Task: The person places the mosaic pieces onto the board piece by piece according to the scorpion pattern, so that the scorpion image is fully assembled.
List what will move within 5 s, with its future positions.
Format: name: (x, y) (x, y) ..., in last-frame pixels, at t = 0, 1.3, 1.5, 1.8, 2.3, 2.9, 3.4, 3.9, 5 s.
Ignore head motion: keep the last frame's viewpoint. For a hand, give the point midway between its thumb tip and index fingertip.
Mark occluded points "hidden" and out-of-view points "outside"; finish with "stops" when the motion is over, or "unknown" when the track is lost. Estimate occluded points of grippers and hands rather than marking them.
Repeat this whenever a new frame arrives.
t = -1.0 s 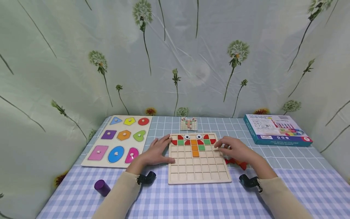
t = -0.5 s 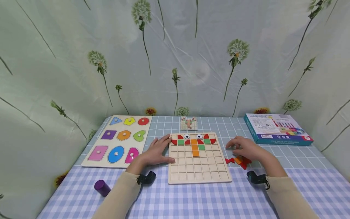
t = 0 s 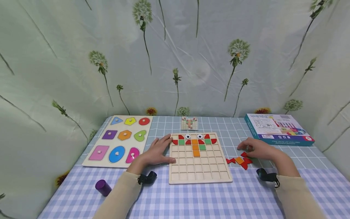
red quarter-circle mosaic piece: (244, 155) (226, 146) (221, 144) (213, 143) (202, 146) (191, 149) (190, 152) stops
right hand: (241, 155) (223, 150) (218, 148) (210, 146) (199, 146) (187, 150) (186, 152) (187, 154) (200, 148)

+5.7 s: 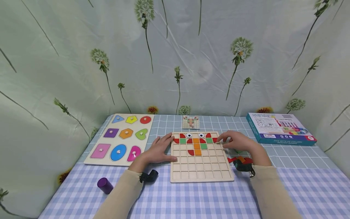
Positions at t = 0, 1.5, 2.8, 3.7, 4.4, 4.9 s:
green square mosaic piece: hidden (234, 146) (219, 138) (202, 143) (192, 147) (190, 147)
right hand: (218, 146) (231, 149) (216, 140) (199, 144) (192, 149) (190, 149)

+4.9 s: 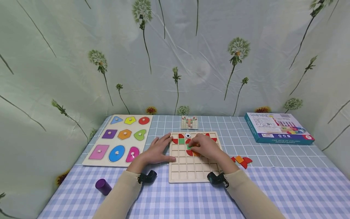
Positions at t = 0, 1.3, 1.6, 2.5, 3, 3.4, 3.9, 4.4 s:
red quarter-circle mosaic piece: (248, 160) (248, 160) (248, 160) (248, 160) (248, 160) (244, 157) (239, 149) (233, 144)
right hand: (188, 149) (205, 139) (214, 140) (232, 156) (241, 160) (241, 160) (236, 152) (229, 147)

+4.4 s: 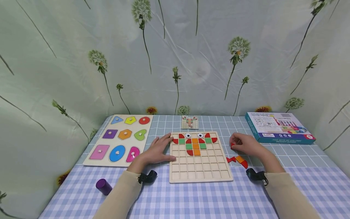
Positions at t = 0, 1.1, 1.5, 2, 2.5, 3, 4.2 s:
red quarter-circle mosaic piece: (233, 144) (211, 147) (208, 149) (205, 151) stops
right hand: (230, 147) (210, 148) (207, 149) (204, 151) (203, 152) (203, 152) (226, 155)

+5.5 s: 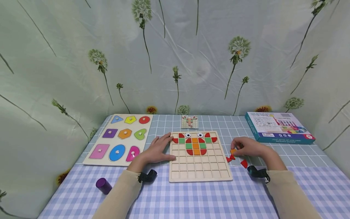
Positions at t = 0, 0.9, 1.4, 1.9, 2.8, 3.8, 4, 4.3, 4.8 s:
orange square mosaic piece: (233, 151) (223, 143) (219, 144) (211, 148) (203, 156) (198, 159) stops
right hand: (231, 154) (221, 144) (216, 145) (210, 149) (201, 157) (198, 161) (198, 160) (200, 158) (213, 152)

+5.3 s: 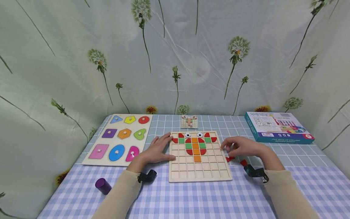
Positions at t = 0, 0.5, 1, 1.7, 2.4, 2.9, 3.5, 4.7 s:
red quarter-circle mosaic piece: (244, 163) (244, 163) (243, 163) (233, 151) (225, 147) (223, 146) (215, 151) (203, 163)
right hand: (224, 153) (236, 158) (240, 161) (231, 152) (224, 149) (219, 147) (213, 153) (203, 166)

